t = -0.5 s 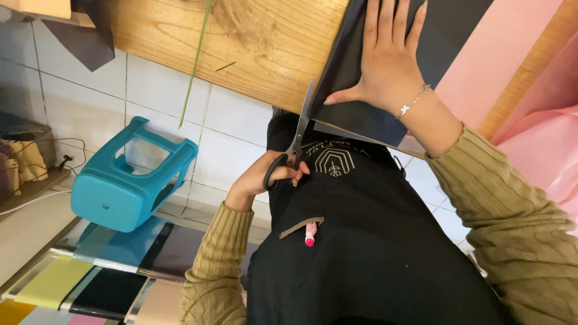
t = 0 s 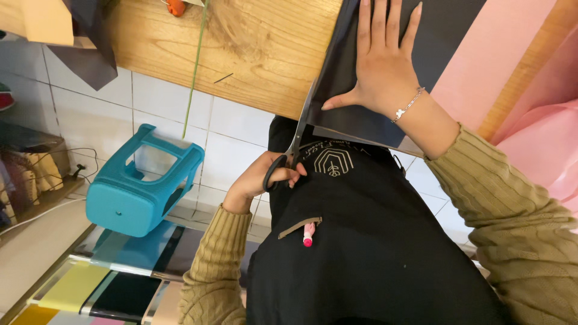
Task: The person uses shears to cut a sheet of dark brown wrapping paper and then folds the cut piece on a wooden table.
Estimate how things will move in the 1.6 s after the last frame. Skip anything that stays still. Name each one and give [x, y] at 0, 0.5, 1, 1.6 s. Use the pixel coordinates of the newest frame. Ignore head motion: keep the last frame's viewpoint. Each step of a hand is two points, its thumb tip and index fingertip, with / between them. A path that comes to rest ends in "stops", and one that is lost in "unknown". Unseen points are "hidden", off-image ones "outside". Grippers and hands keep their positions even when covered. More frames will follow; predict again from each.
black-handled shears: [296, 142] [295, 136] [294, 137] [307, 108]
left hand: [292, 176]/[305, 175] [290, 172]/[302, 172] [291, 170]/[300, 173] [311, 138]/[317, 143]

